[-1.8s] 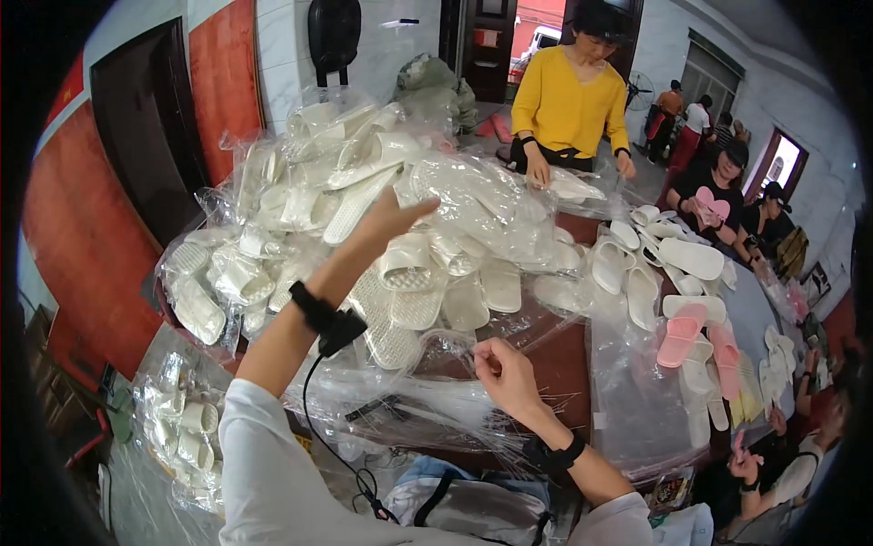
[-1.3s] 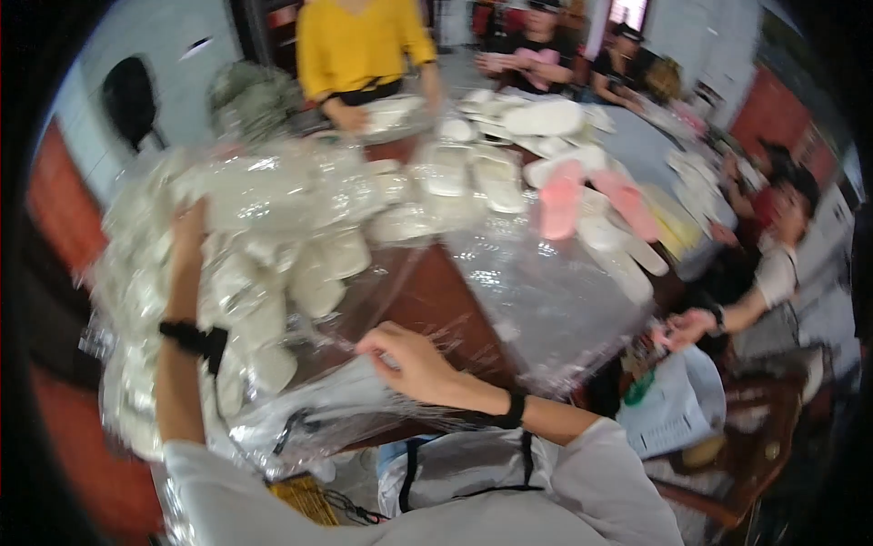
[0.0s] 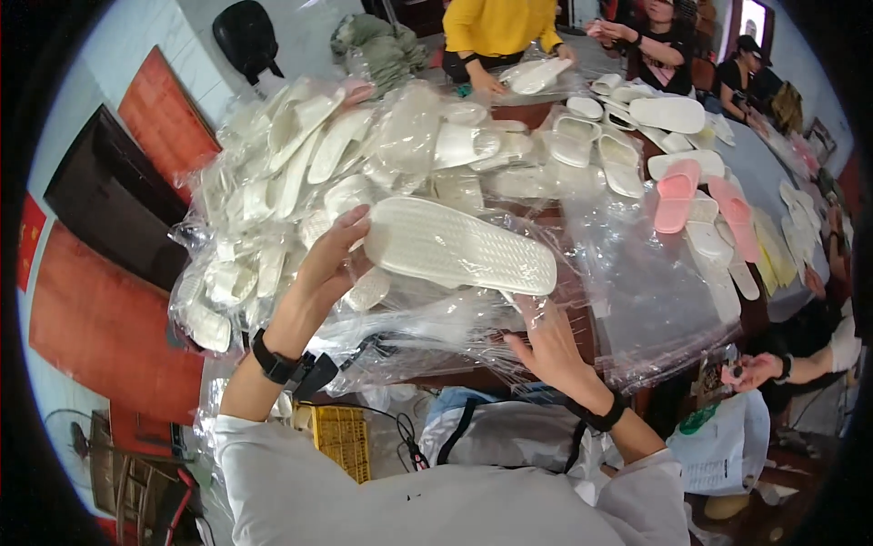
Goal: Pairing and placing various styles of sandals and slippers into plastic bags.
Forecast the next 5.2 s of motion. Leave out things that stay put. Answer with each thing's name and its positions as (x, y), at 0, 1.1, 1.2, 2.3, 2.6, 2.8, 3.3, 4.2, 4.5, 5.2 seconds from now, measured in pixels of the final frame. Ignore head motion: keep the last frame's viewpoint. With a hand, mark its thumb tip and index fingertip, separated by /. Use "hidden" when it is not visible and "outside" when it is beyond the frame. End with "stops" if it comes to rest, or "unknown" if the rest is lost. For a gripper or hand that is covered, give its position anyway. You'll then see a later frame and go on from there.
white slide slipper: (460, 246) (496, 298) (498, 298) (515, 321) (515, 320) (510, 317) (504, 335) stops
white slide slipper: hidden (546, 280) (546, 280) (560, 310) (566, 317) (563, 317) (549, 302) (542, 297) stops
clear plastic bag: (471, 253) (504, 267) (502, 269) (534, 285) (538, 272) (523, 242) (306, 188) (479, 336) (489, 340) (509, 312)
left hand: (360, 222)/(362, 210) (444, 229)/(424, 218) (445, 232)/(424, 222) (450, 226)/(432, 216) (437, 193)/(437, 195) (411, 165)/(415, 169) (162, 202)/(174, 158) (336, 201)/(347, 197) (379, 226)/(382, 226) (495, 219)/(478, 224)
right hand: (510, 335)/(519, 303) (546, 344)/(549, 317) (547, 349)/(554, 317) (588, 301)/(591, 297) (593, 309)/(594, 297) (589, 312)/(590, 298) (575, 293)/(577, 275) (601, 389)/(597, 362) (604, 416)/(605, 376) (597, 376)/(604, 362)

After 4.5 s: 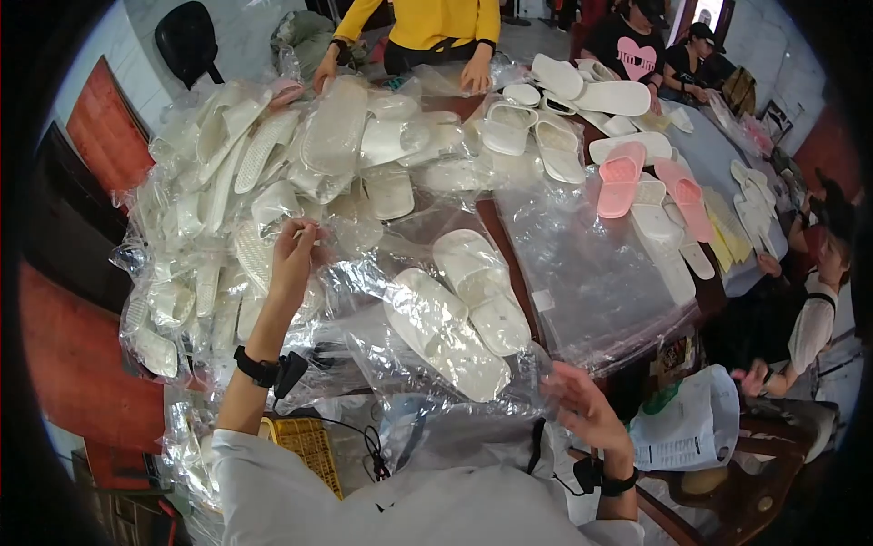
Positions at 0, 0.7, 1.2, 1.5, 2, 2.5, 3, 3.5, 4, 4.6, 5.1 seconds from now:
clear plastic bag: (430, 341) (451, 310) (461, 316) (460, 325) (478, 352) (485, 346) (506, 319) (500, 336) (507, 319) (509, 329) (504, 326)
left hand: (311, 228)/(314, 227) (431, 213)/(416, 219) (426, 214)/(427, 216) (451, 220)/(450, 221) (511, 270)/(510, 256) (424, 255)/(419, 251) (426, 224)/(427, 226) (408, 219)/(408, 220) (403, 224)/(405, 225) (402, 231)/(401, 235) (398, 245)/(396, 237)
right hand: (560, 411)/(557, 370) (548, 370)/(555, 356) (577, 363)/(583, 362) (582, 400)/(583, 390) (559, 296)/(561, 284) (573, 272)/(568, 275) (596, 249)/(591, 250) (552, 478)/(548, 462) (474, 436)/(489, 441) (578, 435)/(575, 433) (607, 379)/(609, 373)

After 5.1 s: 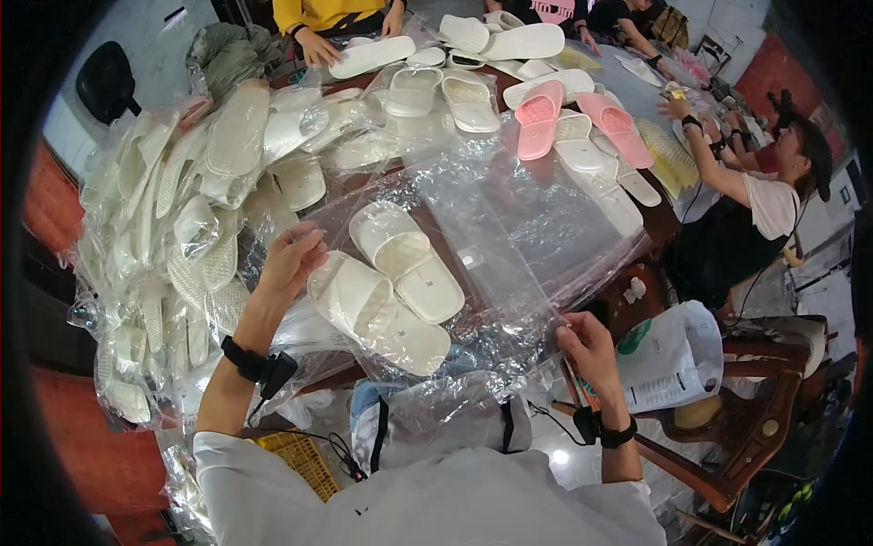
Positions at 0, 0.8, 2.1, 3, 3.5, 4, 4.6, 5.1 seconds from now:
clear plastic bag: (436, 293) (487, 291) (507, 250) (511, 240) (522, 238) (506, 222) stops
left hand: (314, 234)/(313, 226) (375, 220)/(368, 205) (481, 207)/(468, 174) (494, 195)/(480, 156) (489, 195)/(470, 174) (399, 304)/(391, 244) (365, 326)/(339, 273) (350, 326)/(331, 277)
right hand: (561, 329)/(563, 323) (630, 331)/(636, 319) (513, 169)/(527, 158) (548, 175)/(564, 162) (511, 240)/(527, 200) (525, 228)/(535, 193) (426, 339)/(436, 291) (425, 328)/(430, 296)

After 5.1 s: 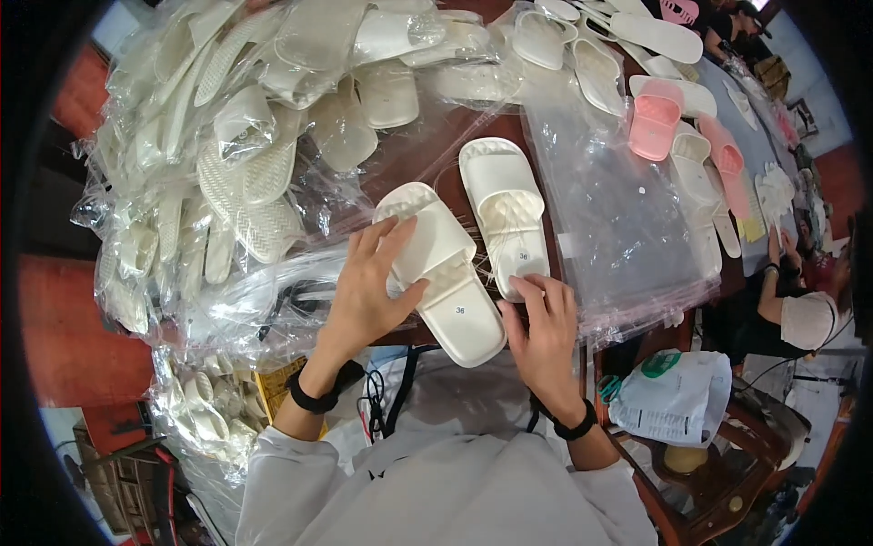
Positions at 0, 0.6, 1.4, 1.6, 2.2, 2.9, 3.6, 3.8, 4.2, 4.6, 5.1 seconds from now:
white slide slipper: (439, 274) (443, 274) (441, 273) (441, 273) (441, 273) (441, 273) (441, 273) (441, 273) (441, 272) (434, 275) (419, 292)
left hand: (418, 283)/(412, 221) (463, 287)/(476, 234) (495, 287)/(510, 276) (488, 291)/(511, 280) (490, 296)/(511, 281) (458, 268)/(485, 252) (436, 276)/(455, 258) (445, 271)/(463, 253) (436, 266)/(441, 232) (423, 276)/(413, 210) (404, 298)/(398, 238)
right hand: (502, 307)/(520, 275) (508, 285)/(521, 285) (519, 296)/(530, 292) (518, 296)/(529, 292) (519, 295)/(528, 288) (530, 284)/(539, 276) (503, 290)/(516, 289) (503, 295)/(519, 292) (488, 278)/(505, 274) (514, 293)/(522, 289) (514, 284)/(526, 276)

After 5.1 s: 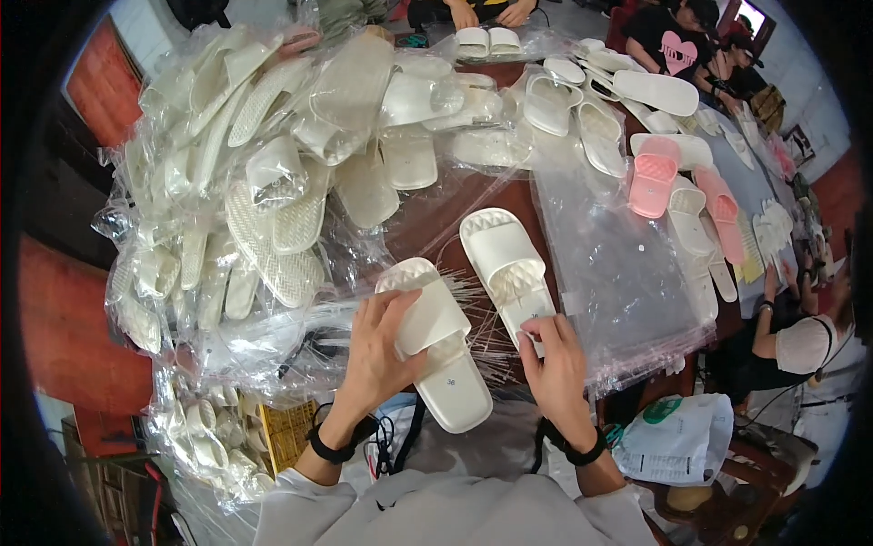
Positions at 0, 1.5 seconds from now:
white slide slipper: (434, 344) (479, 309)
white slide slipper: (509, 280) (525, 238)
left hand: (419, 349)/(417, 295) (497, 365)/(472, 298)
right hand: (520, 338)/(531, 331) (501, 299)/(521, 277)

